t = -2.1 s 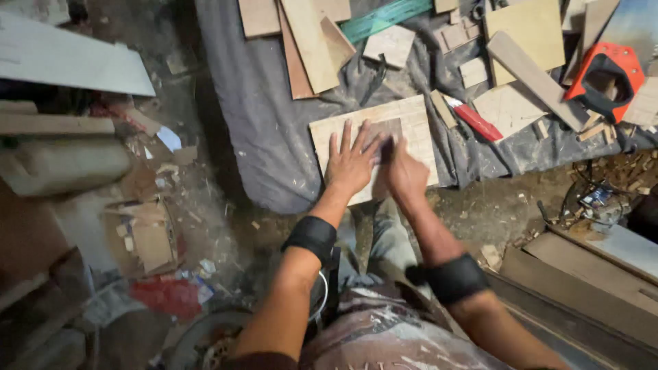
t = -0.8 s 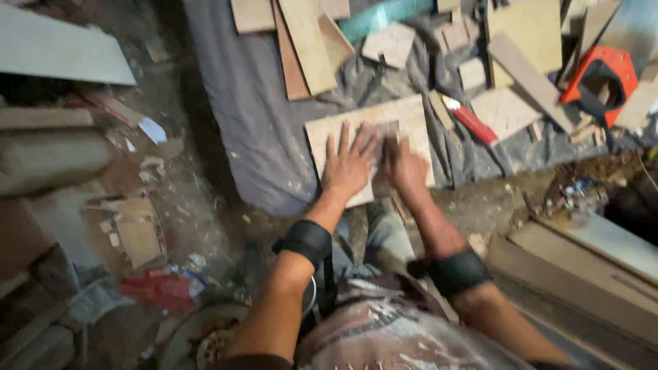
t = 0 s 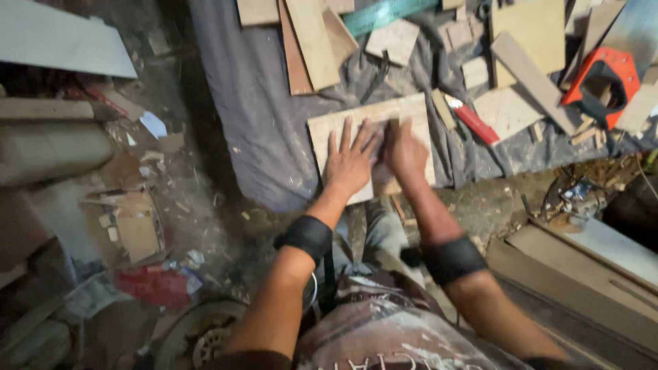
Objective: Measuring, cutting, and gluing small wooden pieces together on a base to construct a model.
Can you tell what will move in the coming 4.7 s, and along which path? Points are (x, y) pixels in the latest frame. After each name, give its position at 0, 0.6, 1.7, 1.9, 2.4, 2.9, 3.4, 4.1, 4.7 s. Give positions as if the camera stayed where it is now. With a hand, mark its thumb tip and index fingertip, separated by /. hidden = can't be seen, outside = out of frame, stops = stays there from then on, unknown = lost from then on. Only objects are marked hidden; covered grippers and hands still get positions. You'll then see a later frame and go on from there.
small pinkish-brown plywood rectangle: (389, 146) (409, 98) (389, 150) (387, 154) (408, 92) (463, 139) (442, 100) (418, 96) (418, 96)
curled brown sandpaper: (378, 137) (378, 137) (378, 137) (378, 137) (378, 137) (378, 137) (378, 137) (396, 130) (419, 128)
long pale yellow wood strip: (313, 39) (313, 39) (313, 39) (313, 39) (313, 39) (313, 39) (301, 6) (305, 76) (326, 131)
long reddish-brown wood strip: (294, 47) (294, 47) (294, 47) (294, 47) (294, 47) (294, 47) (282, 16) (310, 79) (337, 129)
left hand: (374, 160)/(379, 131) (373, 157)/(377, 131) (374, 159)/(381, 132) (367, 162)/(377, 134) (374, 162)/(375, 136) (330, 81)/(302, 68) (332, 64)/(293, 35) (317, 115)/(291, 89) (351, 164)/(317, 138)
right hand: (390, 128)/(408, 117) (414, 88)/(407, 87) (391, 129)/(398, 132) (389, 138)/(393, 135) (405, 85)/(414, 74) (463, 118)/(458, 135) (452, 98)/(452, 85) (391, 156)/(384, 106) (356, 66)/(358, 43)

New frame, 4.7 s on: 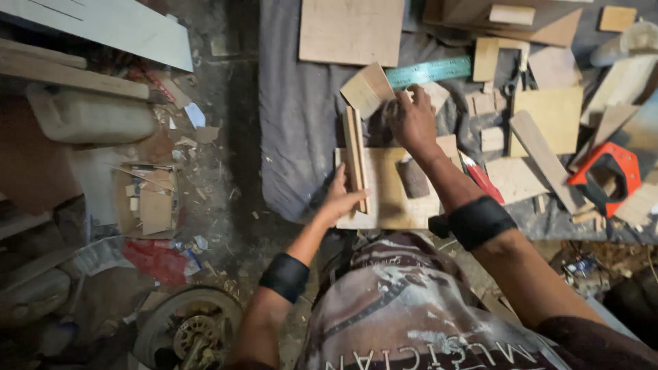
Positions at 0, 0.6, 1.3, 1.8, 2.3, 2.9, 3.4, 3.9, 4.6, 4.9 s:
long pale yellow wood strip: (352, 159) (349, 162) (355, 160) (353, 165) (355, 168) (349, 167) (358, 170) (363, 170) (352, 178) (337, 167)
long reddish-brown wood strip: (361, 159) (358, 162) (363, 162) (364, 166) (373, 171) (373, 171) (370, 171) (378, 172) (367, 174) (368, 173)
small yellowish plywood rectangle: (365, 92) (395, 96) (407, 186) hidden hidden (427, 211) stops
left hand: (367, 193)/(342, 163) (362, 196)/(340, 167) (362, 195)/(350, 162) (375, 201)/(351, 171) (370, 202)/(349, 178) (354, 191)/(352, 183) (371, 202)/(349, 173) (374, 204)/(350, 167) (362, 205)/(369, 191) (347, 190)/(351, 184)
right hand: (390, 112)/(396, 93) (400, 118)/(413, 90) (423, 194)/(430, 177) (407, 198)/(402, 172) (415, 207)/(413, 182) (392, 197)/(396, 172) (384, 197)/(390, 166) (381, 202)/(390, 166) (369, 192)/(381, 156) (377, 182)/(372, 174)

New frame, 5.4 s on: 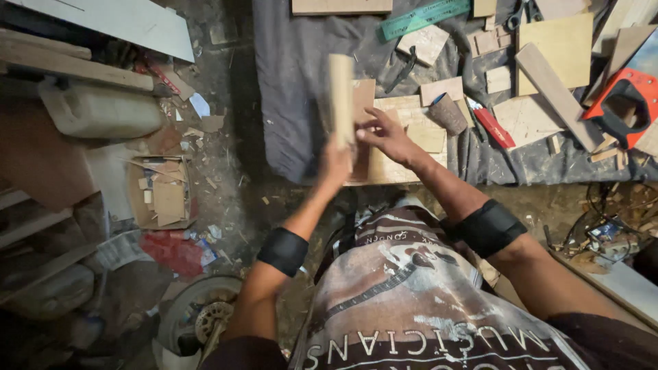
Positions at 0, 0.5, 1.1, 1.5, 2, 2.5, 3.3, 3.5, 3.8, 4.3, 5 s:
small pinkish-brown plywood rectangle: (442, 90) (442, 90) (442, 90) (442, 90) (442, 90) (442, 90) (442, 90) (442, 90) (442, 90) (453, 75) (451, 104)
long pale yellow wood strip: (341, 108) (399, 145) (384, 130) (390, 134) (395, 130) stops
long reddish-brown wood strip: (363, 118) (359, 127) (351, 126) (354, 127) (349, 128) (350, 127) stops
small pinkish-brown plywood rectangle: (405, 107) (405, 107) (405, 107) (405, 107) (405, 107) (417, 104) (421, 110) (405, 140) stops
left hand: (348, 146)/(347, 135) (367, 150)/(344, 131) (358, 148)/(347, 130) (363, 153)/(345, 129) (355, 164)/(344, 144) (354, 171)/(344, 153) (356, 165)/(349, 151) stops
right hand: (361, 134)/(365, 111) (396, 144)/(392, 148) (382, 139)/(390, 145) (392, 140)/(403, 142) (420, 114)/(427, 99) (420, 112)/(418, 87) (437, 116)/(438, 91) (422, 132)/(423, 122) (444, 110)/(449, 101) (461, 91)/(468, 65) (479, 103)/(449, 110)

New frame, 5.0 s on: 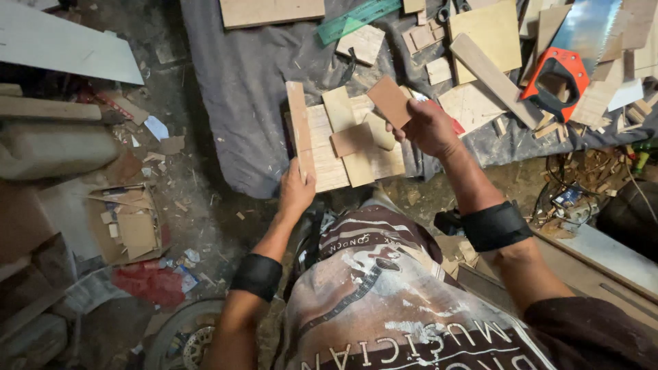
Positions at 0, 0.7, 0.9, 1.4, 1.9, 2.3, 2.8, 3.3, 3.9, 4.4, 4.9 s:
small pinkish-brown plywood rectangle: (391, 101) (375, 90) stops
small yellowish plywood rectangle: (380, 131) (404, 105) (391, 136) (406, 119) (334, 176) (336, 162) (344, 159) (338, 169) (335, 169) (349, 163) (340, 164)
left hand: (310, 173)/(301, 158) (309, 174)/(300, 159) (310, 174)/(301, 158) (313, 170)/(300, 150) (314, 183)/(302, 150) (319, 186)/(313, 149) (324, 186)/(318, 149) (313, 187)/(307, 150) (304, 186)/(300, 152) (307, 186)/(304, 151) (316, 185)/(315, 150)
right hand: (414, 98)/(389, 107) (390, 116)/(397, 95) (387, 153)/(389, 127) (414, 137)/(419, 119) (349, 169)/(350, 169) (353, 164)/(355, 157) (359, 170)/(361, 153) (349, 179)/(350, 167) (340, 191)/(348, 165) (358, 182)/(366, 156) (342, 189)/(360, 166)

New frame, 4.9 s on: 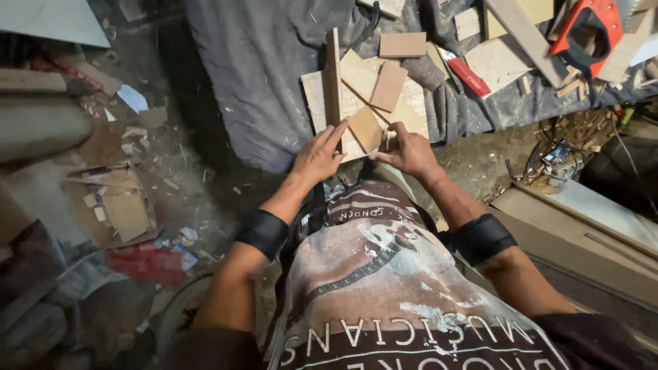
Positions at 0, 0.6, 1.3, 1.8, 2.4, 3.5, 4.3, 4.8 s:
long reddish-brown wood strip: (333, 84) (339, 82) (327, 84) (320, 92) stops
translucent plastic glue cup: hidden hidden hidden (381, 29) (365, 35) stops
left hand: (344, 155)/(346, 116) (355, 144)/(351, 109) (345, 145)/(327, 113) (341, 141)/(304, 115) (336, 145)/(309, 119) (325, 132)/(306, 123) (330, 124)/(318, 125) (328, 127)/(316, 128)
right hand: (373, 158)/(391, 132) outside outside (378, 49)/(384, 20) (358, 43)/(363, 32) (377, 63)/(365, 53) (373, 62)/(372, 44) (376, 49)/(369, 42)

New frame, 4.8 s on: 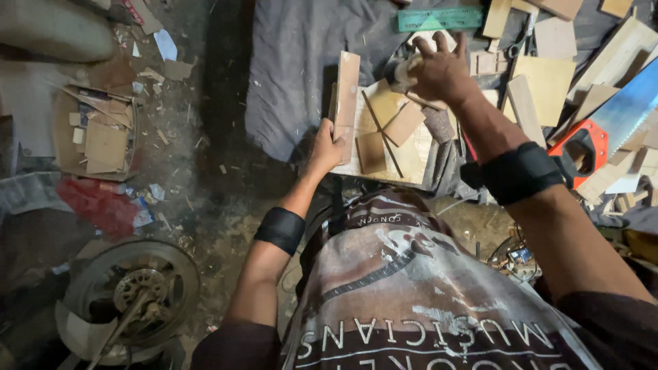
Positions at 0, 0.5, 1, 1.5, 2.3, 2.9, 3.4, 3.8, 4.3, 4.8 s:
translucent plastic glue cup: (405, 72) (411, 61) (412, 56) (416, 65) (418, 57) (415, 70) (423, 65) (429, 59) (424, 58) (429, 54)
thin wooden glue stick: hidden hidden hidden (425, 56) (450, 63) (421, 71) (441, 61) (464, 58) (465, 55) (466, 51)
left hand: (343, 136)/(332, 131) (342, 139)/(331, 132) (357, 128)/(341, 106) (411, 77)/(426, 40) (424, 73)/(413, 30) (416, 75)/(415, 41) (416, 76)/(423, 40) (422, 75)/(423, 29) (416, 77)/(421, 36) (423, 72)/(421, 24)
right hand: (413, 84)/(409, 77) (423, 73)/(418, 66) (420, 57)/(422, 45) (434, 49)/(434, 52) (482, 64)/(476, 68) (430, 70)/(431, 66) (459, 53)/(459, 53) (499, 55)/(492, 60) (437, 64)/(436, 60) (490, 51)/(485, 54)

